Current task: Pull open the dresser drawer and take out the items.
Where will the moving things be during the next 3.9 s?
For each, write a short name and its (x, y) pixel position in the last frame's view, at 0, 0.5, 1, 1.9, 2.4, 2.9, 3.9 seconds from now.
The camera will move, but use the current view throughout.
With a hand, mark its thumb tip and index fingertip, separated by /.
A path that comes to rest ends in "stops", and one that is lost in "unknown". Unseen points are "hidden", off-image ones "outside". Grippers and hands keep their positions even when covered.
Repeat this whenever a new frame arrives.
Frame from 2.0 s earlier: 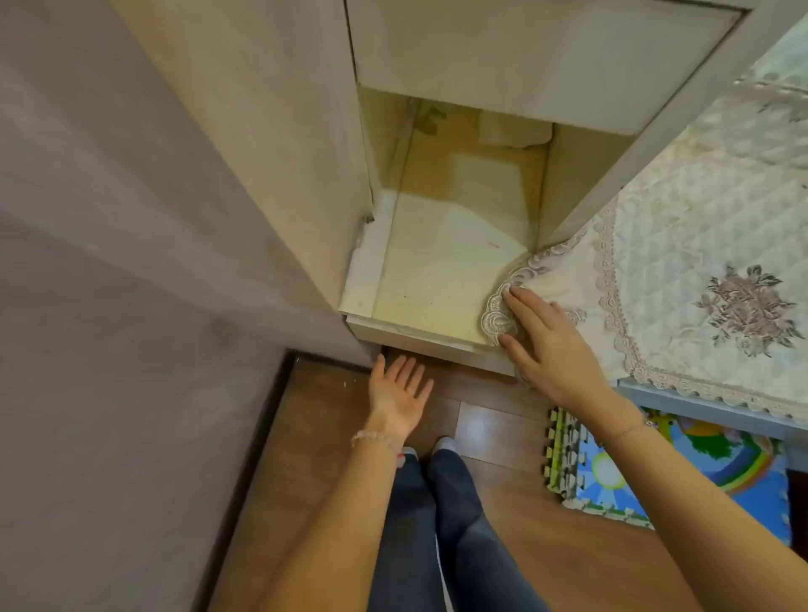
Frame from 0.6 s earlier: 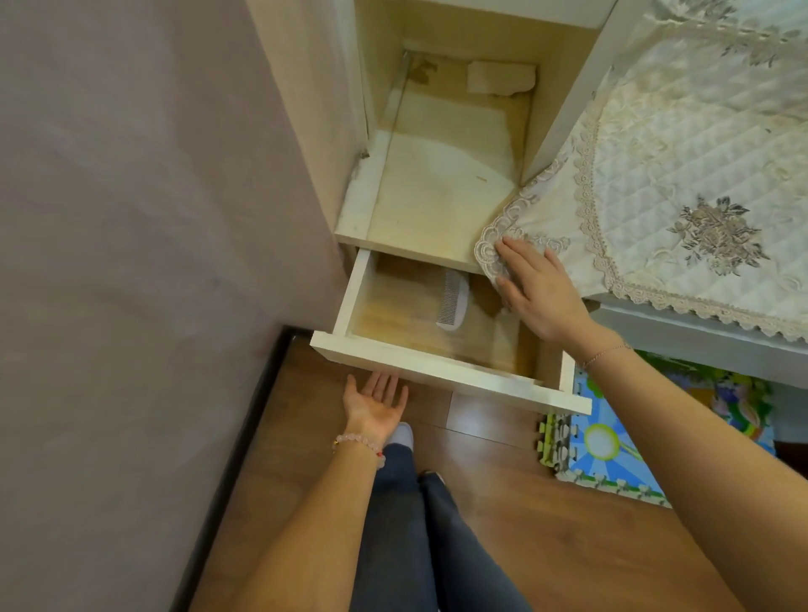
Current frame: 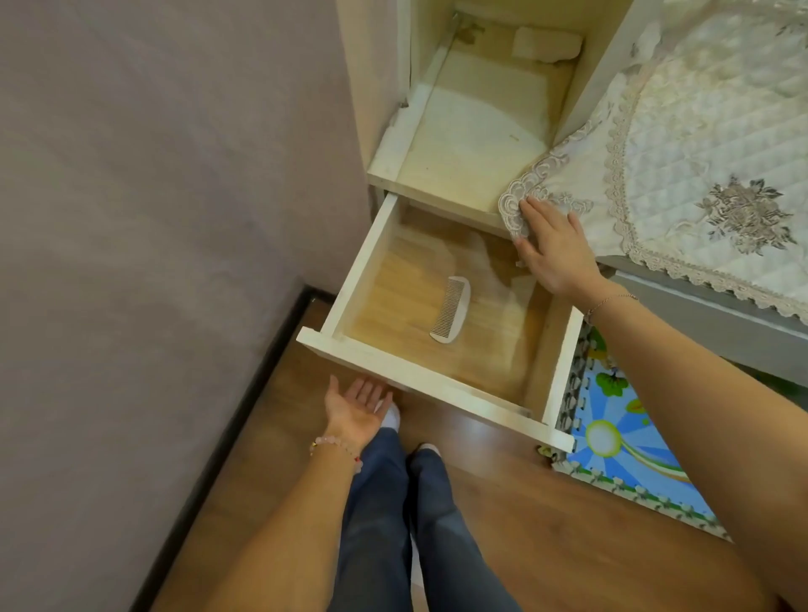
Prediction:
left hand: (340, 371)/(367, 378) (355, 380)/(367, 375) (415, 366)/(393, 310) (612, 325)/(619, 272) (718, 332)/(730, 282) (786, 326)/(783, 286) (737, 314)/(768, 282)
right hand: (515, 233)/(523, 198) (512, 313)/(517, 270) (526, 372)/(548, 318) (691, 392)/(753, 359) (774, 400)/outside outside (742, 374)/(698, 348)

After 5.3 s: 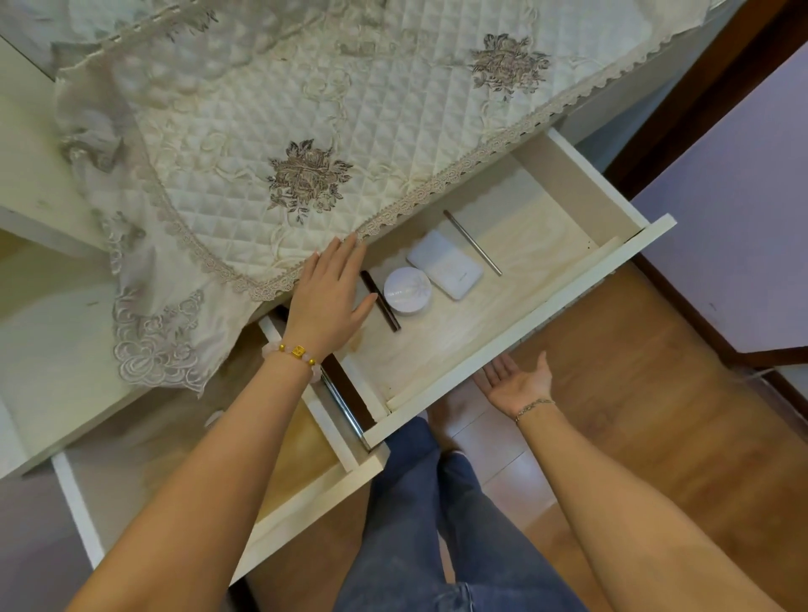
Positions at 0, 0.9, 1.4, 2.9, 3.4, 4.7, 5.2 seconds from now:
wide white wooden drawer: (473, 290) (446, 292) stops
small white wooden drawer: (619, 95) (619, 95) (619, 95) (619, 95) (619, 95) (617, 101) (647, 124)
left hand: (373, 288)/(359, 239) (400, 363)/(378, 303) (439, 375)/(417, 303) outside (722, 115)/(699, 86) (639, 79)/(620, 39) (644, 85)/(626, 44)
right hand: (539, 345)/(492, 349) (510, 345)/(536, 280) (569, 380)/(602, 296) outside (788, 102)/(788, 73) (622, 120)/(587, 133) (673, 166)/(634, 176)

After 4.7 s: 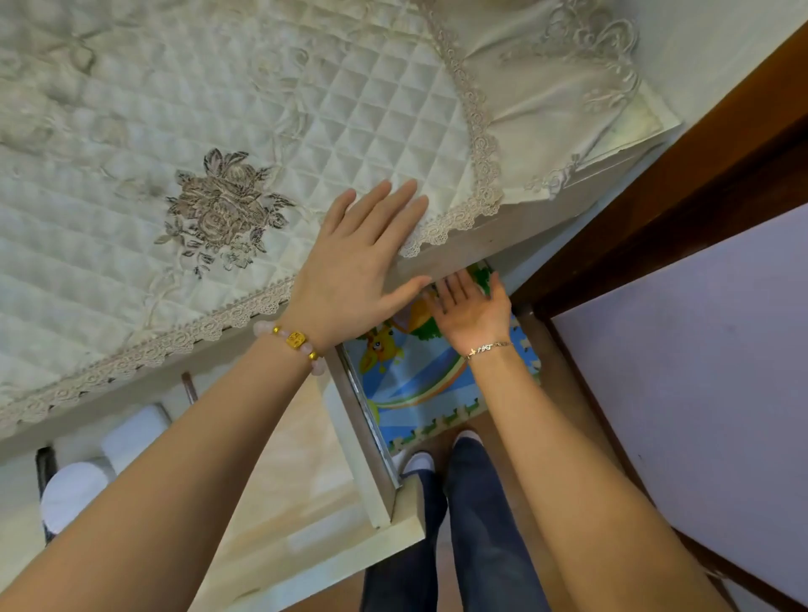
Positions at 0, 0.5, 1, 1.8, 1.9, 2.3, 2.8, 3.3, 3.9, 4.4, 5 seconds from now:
small white wooden drawer: (492, 233) (520, 279) (527, 310) (527, 321) stops
left hand: (430, 269)/(420, 193) (433, 282)/(424, 205) (440, 310)/(437, 232) (451, 410)/(435, 327) (443, 438)/(424, 348) (428, 513)/(398, 406) (428, 530)/(389, 417) (551, 406)/(492, 343) (554, 324)/(511, 297) (518, 329)/(501, 312) (507, 329)/(483, 315)
right hand: (488, 267)/(451, 265) (537, 354)/(494, 347) (571, 416)/(524, 402) (567, 460)/(634, 393) (561, 465)/(625, 391) (537, 502)/(589, 408) (549, 485)/(586, 372) (635, 348)/(629, 269) (605, 284)/(589, 240) (582, 288)/(569, 258) (584, 276)/(576, 272)

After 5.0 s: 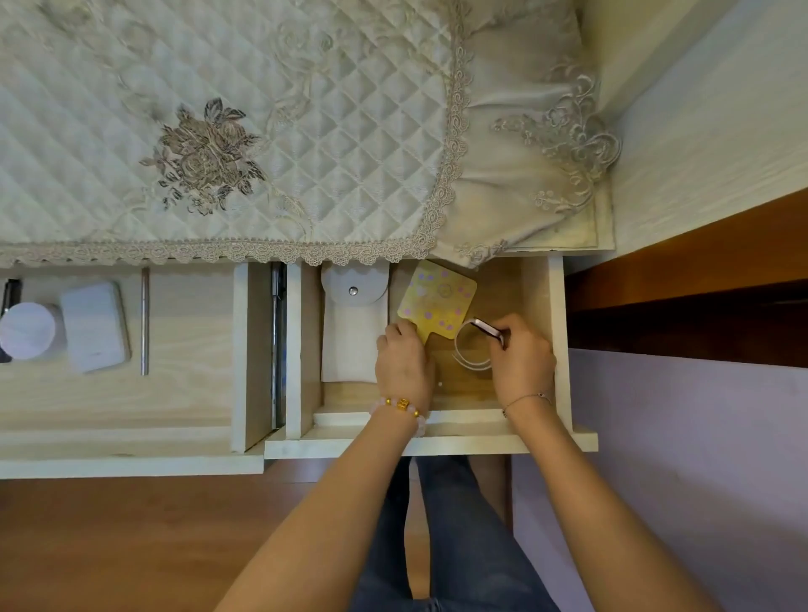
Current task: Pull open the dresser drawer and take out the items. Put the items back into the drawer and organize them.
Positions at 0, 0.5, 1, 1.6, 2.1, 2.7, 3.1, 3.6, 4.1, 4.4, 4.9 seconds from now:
yellow hand mirror: (436, 303) (436, 313) (412, 347) (339, 301) (276, 131) (297, 134) stops
smartwatch with gray band: (478, 344) (492, 339) (504, 375) (443, 318) (388, 171) (390, 158) stops
left hand: (416, 347)/(405, 327) (425, 364)/(421, 350) (405, 414)/(398, 399) (342, 381)/(330, 366) (280, 209)/(267, 196) (291, 201)/(286, 189) (270, 222)/(254, 190) (267, 342)/(240, 287) (250, 393)/(228, 344) (264, 393)/(242, 345) (253, 385)/(231, 339)
right hand: (495, 333)/(493, 327) (503, 329)/(512, 323) (516, 358)/(533, 356) (458, 304)/(472, 296) (411, 163)/(416, 159) (411, 170)/(422, 149) (400, 214)/(427, 160) (392, 326)/(416, 269) (368, 359)/(384, 315) (359, 351)/(391, 317) (360, 350)/(366, 345)

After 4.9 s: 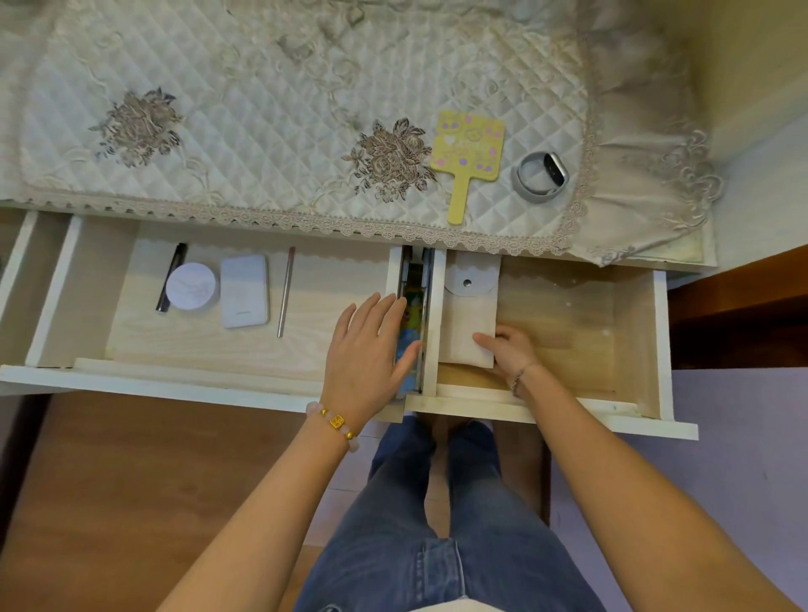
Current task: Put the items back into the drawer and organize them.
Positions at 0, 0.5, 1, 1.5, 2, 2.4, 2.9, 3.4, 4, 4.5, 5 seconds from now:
cream snap-button pouch: (468, 310) (504, 335) (480, 352) (404, 296) (367, 253) (371, 253) (370, 243) (363, 188) (376, 148) stops
thin silver makeup pencil: (285, 291) (285, 291) (285, 291) (285, 291) (285, 291) (295, 284) (277, 276) (269, 191) (295, 143) (288, 153) (288, 153)
left hand: (415, 340)/(397, 302) (421, 358)/(404, 316) (367, 420)/(344, 379) (274, 355)/(254, 327) (286, 306)/(282, 295) (277, 308)/(281, 303) (269, 309)/(269, 301) (263, 218)/(264, 206) (284, 170)/(287, 163) (261, 180)/(254, 151) (206, 263)/(180, 217)
right hand: (472, 336)/(476, 333) (514, 359)/(517, 354) (497, 378)/(504, 374) (421, 326)/(426, 318) (382, 294)/(386, 283) (381, 294)/(387, 283) (382, 279)/(388, 271) (376, 223)/(380, 213) (387, 181)/(395, 170) (369, 185)/(400, 144) (306, 253)/(329, 198)

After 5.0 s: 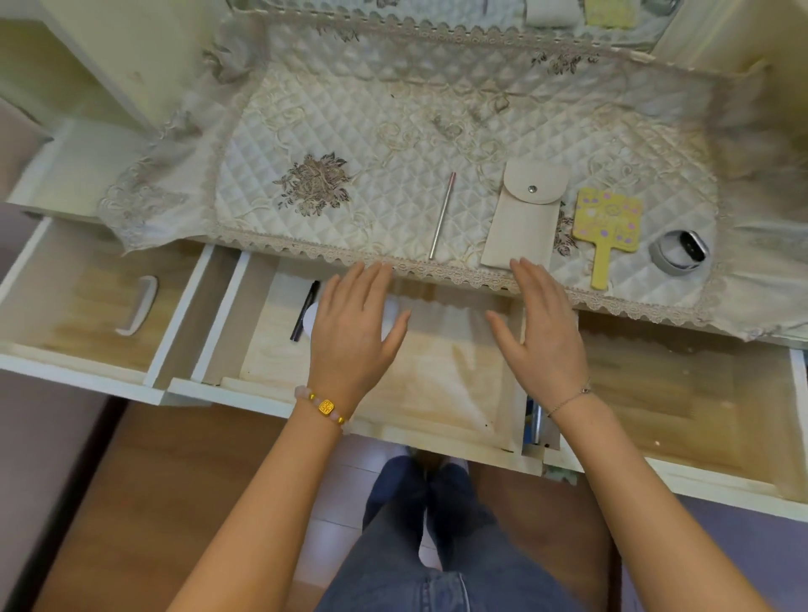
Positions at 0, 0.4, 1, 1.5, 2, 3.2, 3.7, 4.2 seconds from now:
round white compact: (309, 321) (309, 321) (309, 321) (309, 321) (309, 321) (325, 323) (318, 324) (292, 303)
white rectangular power bank: (390, 313) (390, 313) (390, 313) (390, 313) (390, 313) (370, 332) (365, 334) (358, 327)
left hand: (402, 309)/(383, 268) (376, 358)/(350, 320) (297, 341)/(277, 302) (266, 327)/(263, 293) (294, 325)/(293, 298) (328, 338)/(320, 304) (311, 326)/(303, 307) (281, 307)/(274, 286)
right hand: (490, 308)/(514, 262) (466, 347)/(483, 297) (375, 341)/(392, 295) (331, 339)/(359, 307) (356, 336)/(385, 312) (355, 340)/(386, 341) (362, 346)/(376, 342) (357, 345)/(369, 332)

